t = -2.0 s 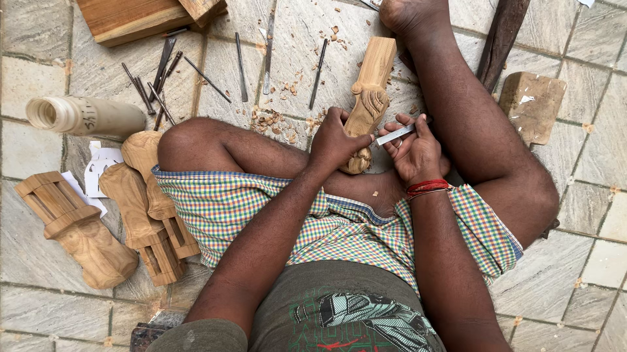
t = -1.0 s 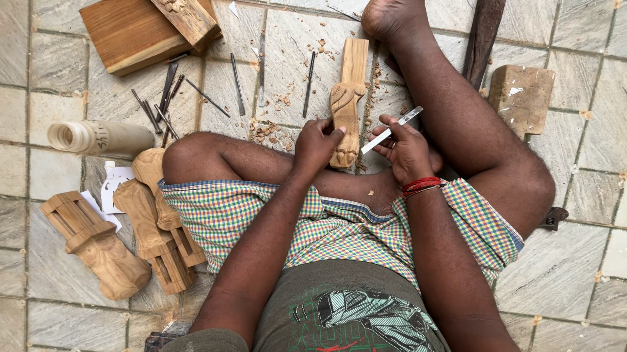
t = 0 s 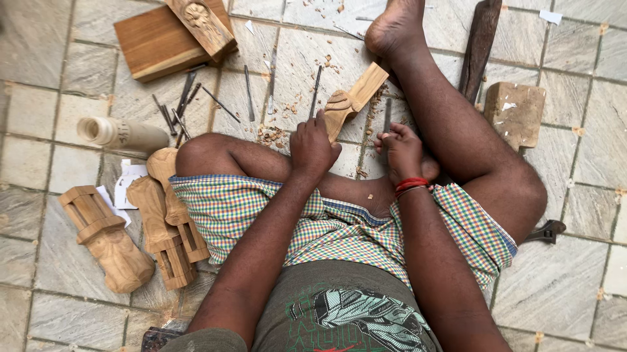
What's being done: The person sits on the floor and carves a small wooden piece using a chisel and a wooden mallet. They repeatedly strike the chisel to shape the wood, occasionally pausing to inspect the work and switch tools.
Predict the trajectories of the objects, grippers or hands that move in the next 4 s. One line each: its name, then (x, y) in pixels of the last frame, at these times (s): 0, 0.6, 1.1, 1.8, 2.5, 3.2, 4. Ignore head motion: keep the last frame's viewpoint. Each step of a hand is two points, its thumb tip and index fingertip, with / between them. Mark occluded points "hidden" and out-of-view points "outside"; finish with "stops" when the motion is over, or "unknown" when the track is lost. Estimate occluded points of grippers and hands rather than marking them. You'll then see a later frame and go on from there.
carved wooden paw-shaped leg: (345, 106) (358, 128) (358, 134) (349, 118) (345, 120) (341, 95) (341, 95)
wide flat steel chisel: (387, 122) (428, 135) (425, 133) (353, 129) (304, 119) (309, 93) (328, 94)
left hand: (335, 147)/(318, 111) (335, 145)/(328, 132) (333, 152)/(324, 131) (360, 133)/(360, 128) (306, 115)/(313, 109) (318, 98)/(316, 90) (329, 109)/(313, 105)
right hand: (383, 133)/(387, 124) (429, 136)/(429, 133) (428, 134)/(429, 130) (361, 137)/(367, 131) (360, 135)/(369, 123) (349, 143)/(347, 133) (378, 120)/(378, 104)

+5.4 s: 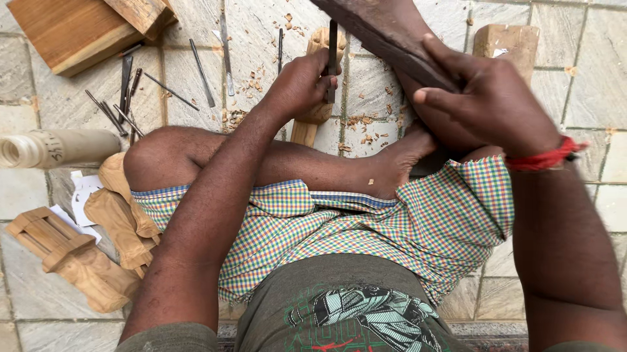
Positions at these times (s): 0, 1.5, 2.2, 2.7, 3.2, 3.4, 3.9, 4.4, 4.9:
wide flat steel chisel: (332, 61) (327, 64) (322, 71) (276, 53) (330, 83) (300, 79) (362, 59) (366, 64) (369, 67)
long dark wooden mallet: (392, 41) (393, 31) (359, 31) (448, 61) (472, 54) (468, 60) (454, 80) (450, 84) (433, 81)
left hand: (338, 77)/(334, 71) (332, 81)/(329, 73) (328, 87)/(323, 77) (295, 76)/(291, 70) (336, 119)/(316, 99) (313, 93)/(293, 88) (360, 74)/(369, 67) (355, 82)/(362, 66) (351, 82)/(359, 68)
right hand: (427, 86)/(441, 24) (422, 85)/(424, 22) (409, 95)/(407, 29) (466, 120)/(477, 63) (480, 93)/(473, 73) (477, 97)/(470, 81) (463, 99)/(461, 83) (446, 111)/(459, 85) (442, 122)/(463, 76)

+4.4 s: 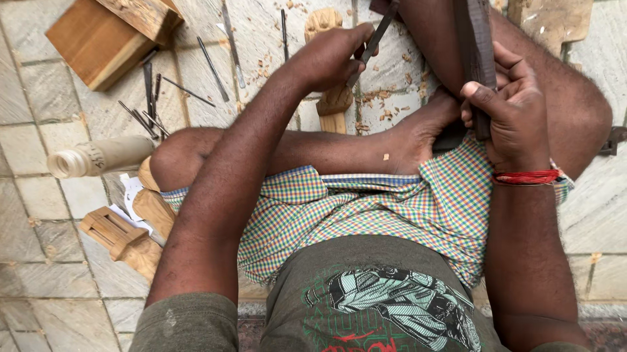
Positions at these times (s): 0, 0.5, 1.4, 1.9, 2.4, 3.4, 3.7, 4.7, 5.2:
wide flat steel chisel: (374, 41) (367, 41) (355, 46) (351, 45) (351, 48) (350, 48) (352, 48) (339, 50) (331, 47)
long dark wooden mallet: (475, 49) (447, 52) (477, 51) (505, 48) (492, 50) (461, 57) (463, 55) (450, 56) (461, 66)
left hand: (365, 63)/(370, 44) (362, 63)/(369, 46) (357, 65)/(364, 52) (359, 64)/(365, 50) (357, 68)/(365, 54) (352, 70)/(355, 52) (347, 67)/(355, 48) (338, 81)/(333, 68) (326, 54)/(320, 34)
right hand: (469, 85)/(489, 47) (461, 101)/(486, 40) (468, 82)/(483, 55) (483, 56)/(494, 60) (469, 68)/(478, 64) (461, 77)/(474, 69) (453, 74)/(468, 62) (459, 97)/(467, 45) (463, 95)/(469, 56)

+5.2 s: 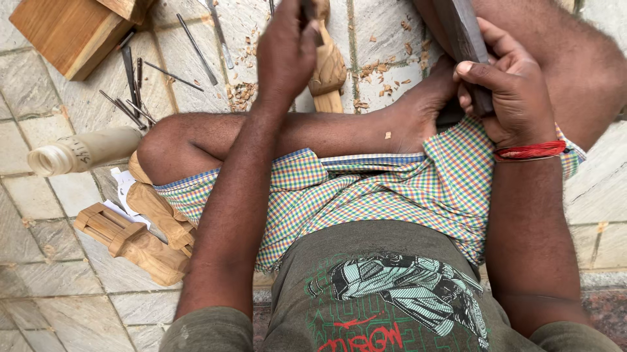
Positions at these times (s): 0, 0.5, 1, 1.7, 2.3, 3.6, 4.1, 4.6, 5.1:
wide flat steel chisel: (307, 12) (193, 52) (213, 56) stops
long dark wooden mallet: (462, 34) (446, 21) (437, 22) (439, 33) (443, 30) (457, 38) (461, 35) (479, 32) (484, 29)
thin dark steel chisel: (271, 10) (271, 10) (271, 15) (346, 27) (357, 33) (348, 40) (348, 35) (340, 41) (338, 47)
left hand: (315, 28)/(308, 6) (240, 53)/(230, 45) (280, 46)/(271, 45) (348, 30)/(352, 24) (362, 43)/(371, 32) (361, 53)/(367, 40) (359, 52)/(365, 42) (358, 50)/(358, 40) (358, 54)/(358, 42)
right hand: (465, 67)/(471, 23) (443, 73)/(465, 22) (433, 75)/(461, 22) (434, 73)/(463, 20) (439, 63)/(467, 13) (475, 68)/(501, 12) (488, 69)/(510, 21) (475, 70)/(494, 13) (471, 66)/(490, 12)

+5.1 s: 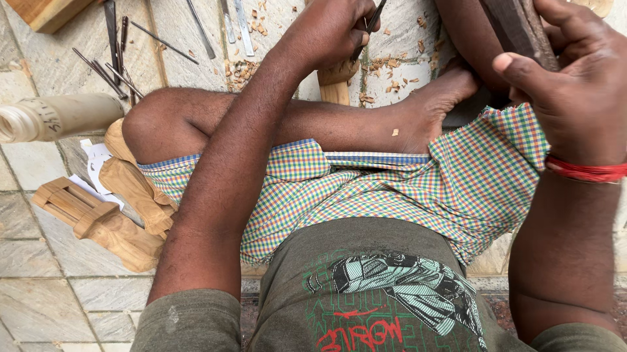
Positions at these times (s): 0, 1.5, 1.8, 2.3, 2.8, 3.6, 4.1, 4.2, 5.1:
long dark wooden mallet: (519, 27) (491, 37) (470, 38) (518, 30) outside (501, 20) (515, 19) (532, 17) (479, 27)
thin dark steel chisel: (370, 25) (363, 24) (362, 23) outside (194, 1) (375, 9) (379, 10) (376, 10) (374, 12)
left hand: (371, 38)/(372, 25) (360, 42)/(359, 28) (360, 44)/(357, 29) (311, 15)/outside (226, 22)/(220, 19) (378, 26)/(381, 14) (380, 30)/(379, 20) (379, 30)/(375, 19) (370, 36)/(366, 20)
right hand: (500, 65)/(529, 9) (481, 87)/(521, 22) (473, 93)/(513, 29) (505, 74)/(541, 7) (498, 56)/(525, 21) (500, 57)/(526, 10) (504, 67)/(538, 12) (512, 57)/(551, 4) (483, 87)/(520, 26)

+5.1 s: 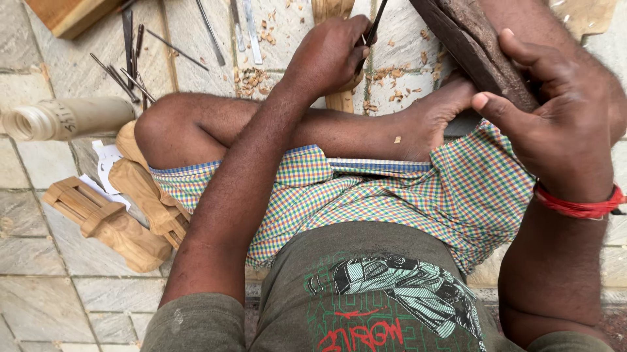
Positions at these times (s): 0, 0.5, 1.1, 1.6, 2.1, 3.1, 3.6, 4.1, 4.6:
wide flat steel chisel: (253, 30) (253, 30) (253, 30) (253, 30) (253, 30) (253, 30) (257, 10) (274, 26) (274, 26)
long dark wooden mallet: (470, 47) (479, 45) (475, 45) (445, 48) (440, 51) (476, 16) (469, 10) (467, 0) (463, 12)
thin dark steel chisel: (372, 29) (368, 30) (350, 36) (353, 32) (354, 30) (186, 24) (186, 24) (186, 24) hidden
left hand: (368, 49)/(365, 35) (361, 51)/(358, 39) (348, 50)/(347, 19) (349, 54)/(346, 17) (350, 59)/(344, 36) (213, 31)/(206, 35) (259, 32)/(244, 23) (185, 9)/(180, 7) (214, 15)/(205, 22)
right hand: (474, 102)/(508, 48) (480, 102)/(516, 46) (473, 84)/(509, 30) (455, 104)/(484, 51) (465, 121)/(497, 61) (457, 100)/(483, 60) (448, 98)/(475, 50) (447, 96)/(473, 49) (445, 98)/(470, 51)

